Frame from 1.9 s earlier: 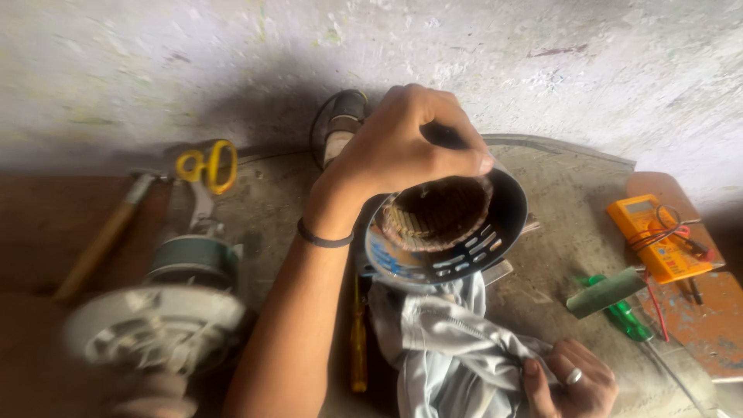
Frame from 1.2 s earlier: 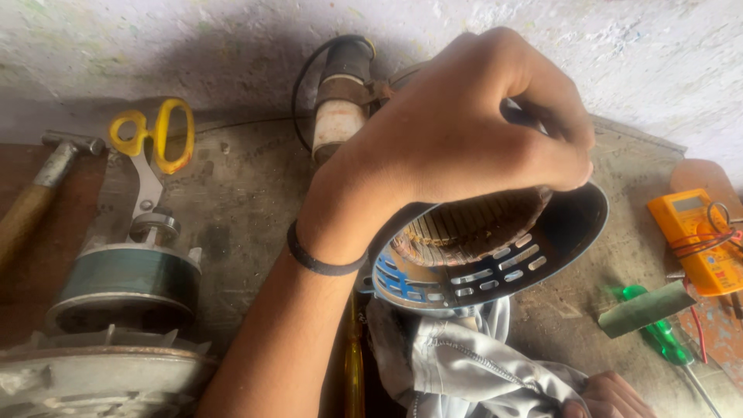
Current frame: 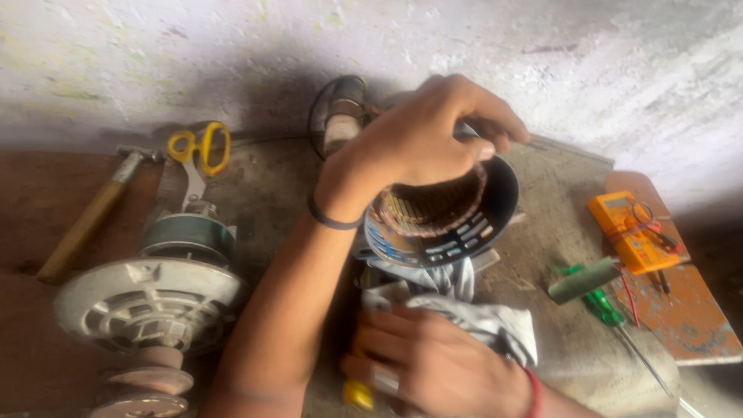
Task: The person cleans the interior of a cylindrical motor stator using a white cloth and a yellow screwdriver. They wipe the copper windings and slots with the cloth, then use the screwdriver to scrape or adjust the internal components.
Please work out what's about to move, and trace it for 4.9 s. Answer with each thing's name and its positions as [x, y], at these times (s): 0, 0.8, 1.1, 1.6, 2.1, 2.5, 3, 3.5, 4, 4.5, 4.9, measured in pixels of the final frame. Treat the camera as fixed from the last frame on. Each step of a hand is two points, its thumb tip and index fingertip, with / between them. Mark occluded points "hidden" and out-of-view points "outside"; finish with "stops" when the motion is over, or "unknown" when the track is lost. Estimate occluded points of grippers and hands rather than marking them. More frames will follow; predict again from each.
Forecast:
yellow screwdriver: [358, 377] [521, 257] [534, 258] [517, 279] [470, 302] [521, 308] [470, 304] [485, 317] [490, 306] [494, 303] [491, 311]
blue cylindrical motor stator: [439, 197] [445, 200] [447, 197] [449, 199] [452, 199] [456, 195] [458, 194] [455, 195] [457, 195] [460, 196] [463, 195]
left hand: [489, 141]/[523, 139] [494, 151]/[525, 136] [492, 152]/[525, 136] [496, 152]/[525, 137] [497, 157]/[528, 140] [497, 159]/[528, 140] [499, 159]/[530, 139] [496, 157]/[526, 138] stops
right hand: [398, 384]/[379, 364] [489, 225]/[522, 216] [496, 231]/[508, 230] [472, 227]/[481, 241] [439, 261]/[457, 275] [491, 250]/[490, 270] [442, 259]/[443, 262] [460, 271]/[453, 271] [459, 258]/[456, 264] [462, 254]/[458, 262] [459, 251]/[460, 265]

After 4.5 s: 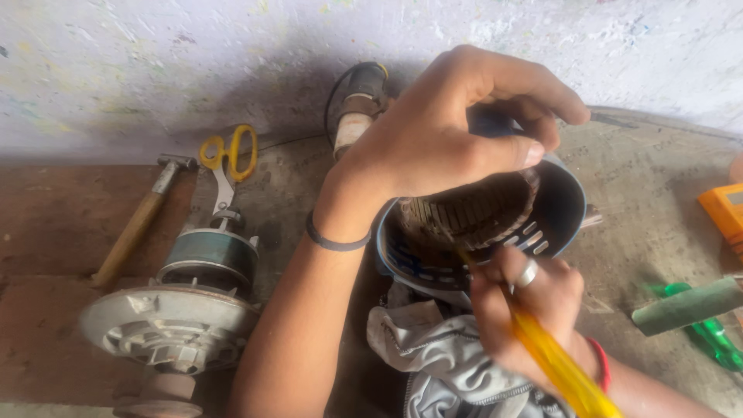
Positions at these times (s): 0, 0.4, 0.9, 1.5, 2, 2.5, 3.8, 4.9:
yellow screwdriver: [534, 337] [531, 346] [519, 344] [718, 256] [706, 208] [461, 182] [513, 33] [510, 35]
white cloth: [447, 362] [447, 362] [447, 362] [447, 362] [447, 362] [447, 362] [470, 386] [463, 403]
blue cylindrical motor stator: [476, 209] [480, 207] [482, 209] [481, 204] [438, 153] [438, 153] [489, 184] [483, 186]
left hand: [527, 154]/[573, 126] [524, 155]/[571, 124] [527, 156]/[573, 127] [536, 151]/[582, 120] [638, 246]/[666, 210] outside/[510, 56] [506, 44]/[494, 58] [504, 47]/[497, 65]
right hand: [492, 274]/[486, 284] [488, 269]/[489, 288] [482, 278]/[477, 288] [677, 216]/[680, 220] [629, 211]/[645, 206] [455, 335]/[467, 292] [427, 265]/[420, 237] [438, 226]/[433, 209]

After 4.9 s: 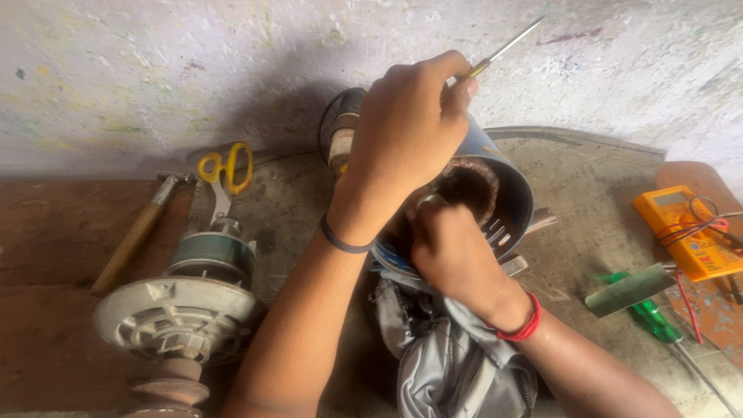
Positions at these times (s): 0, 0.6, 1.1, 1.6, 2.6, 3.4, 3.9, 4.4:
white cloth: [450, 358] [453, 358] [446, 357] [452, 361] [441, 367] [436, 366] [453, 357] [454, 345]
right hand: [424, 223]/[418, 209] [430, 211]/[434, 216] [397, 203]/[397, 198] [420, 215]/[423, 217] [406, 201]/[409, 202] [411, 214]/[417, 219] [460, 278]/[441, 263] [506, 178]/[533, 181]

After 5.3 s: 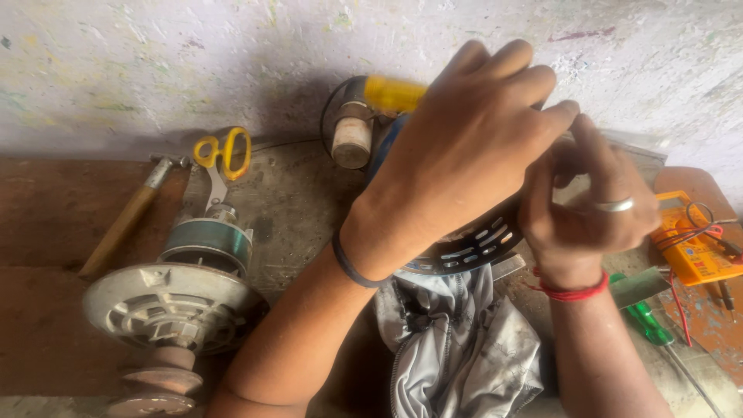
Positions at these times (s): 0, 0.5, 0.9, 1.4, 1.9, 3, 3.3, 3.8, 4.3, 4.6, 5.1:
yellow screwdriver: [406, 96] [723, 112] [662, 333] [496, 315] [501, 305] [485, 284] [479, 277] [487, 277] [490, 281] [477, 281] [470, 303]
blue cylindrical motor stator: [459, 226] [459, 226] [452, 199] [445, 203] [474, 199] [473, 197] [471, 193] [470, 194] [472, 197] [471, 194] [466, 198]
left hand: [551, 126]/[553, 112] [607, 103]/[622, 55] [504, 95]/[503, 109] [501, 105]/[501, 114] [516, 105]/[512, 109] [516, 103]/[511, 109] [516, 102]/[507, 109] stops
right hand: [559, 146]/[583, 119] [671, 95]/[659, 103] [595, 244]/[592, 244] [447, 242]/[459, 239] [437, 246]/[446, 240] [431, 234]/[433, 228] [429, 231]/[429, 225] [432, 229]/[431, 223] [433, 233]/[432, 226] [429, 233]/[428, 223] [438, 262]/[447, 237]

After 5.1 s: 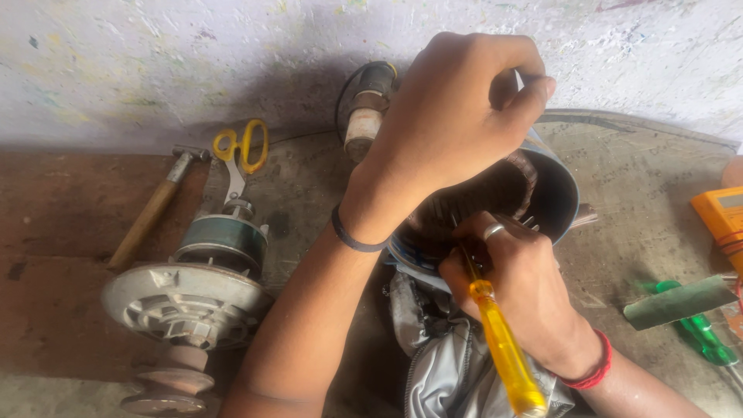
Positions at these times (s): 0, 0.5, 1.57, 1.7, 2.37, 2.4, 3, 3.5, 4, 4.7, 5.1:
yellow screwdriver: [489, 311] [510, 310] [547, 306] [525, 314] [513, 288] [510, 290] [528, 308] [527, 303] [527, 305] [524, 294] [529, 315]
left hand: [542, 81]/[539, 90] [530, 80]/[532, 92] [534, 82]/[537, 89] [534, 80]/[535, 92] [531, 82]/[532, 90] [532, 81]/[532, 88] [533, 79]/[530, 87] [530, 77]/[530, 87] [529, 76]/[528, 86] [537, 80]/[521, 92] [534, 79]/[523, 94]
right hand: [455, 263]/[465, 236] [453, 255]/[458, 240] [479, 248]/[477, 243] [471, 257]/[470, 248] [466, 244]/[466, 235] [464, 244]/[463, 234] [474, 251]/[472, 244] [474, 245]/[473, 239] [475, 248]/[471, 243] [484, 249]/[473, 233] [494, 258]/[475, 251]

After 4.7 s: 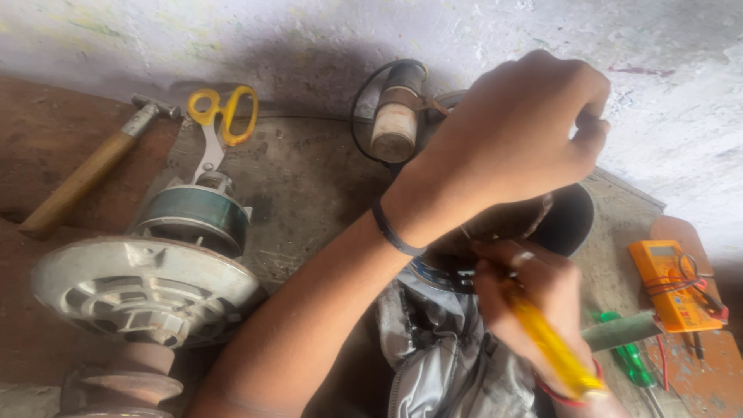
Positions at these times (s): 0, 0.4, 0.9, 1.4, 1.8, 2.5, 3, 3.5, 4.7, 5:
yellow screwdriver: [528, 316] [535, 337] [530, 332] [526, 331] [514, 320] [541, 335] [534, 339] [524, 329] [494, 365] [460, 368]
blue cylindrical motor stator: [505, 215] [500, 215] [499, 213] [499, 213] [502, 213] [502, 215] [502, 212] [500, 211] [517, 210] [526, 210]
left hand: [593, 118]/[572, 125] [590, 116]/[572, 127] [592, 115]/[578, 124] [592, 115]/[578, 119] [592, 116]/[578, 123] [587, 116]/[571, 128] [596, 111]/[577, 118] [592, 114]/[575, 123] [606, 116]/[596, 129] [612, 121]/[601, 130]
right hand: [492, 268]/[483, 250] [503, 278]/[485, 269] [500, 274]/[486, 263] [498, 276]/[484, 263] [487, 272]/[480, 259] [506, 279]/[491, 270] [507, 273]/[493, 269] [503, 275]/[492, 277] [476, 302]/[477, 284] [416, 331]/[430, 309]

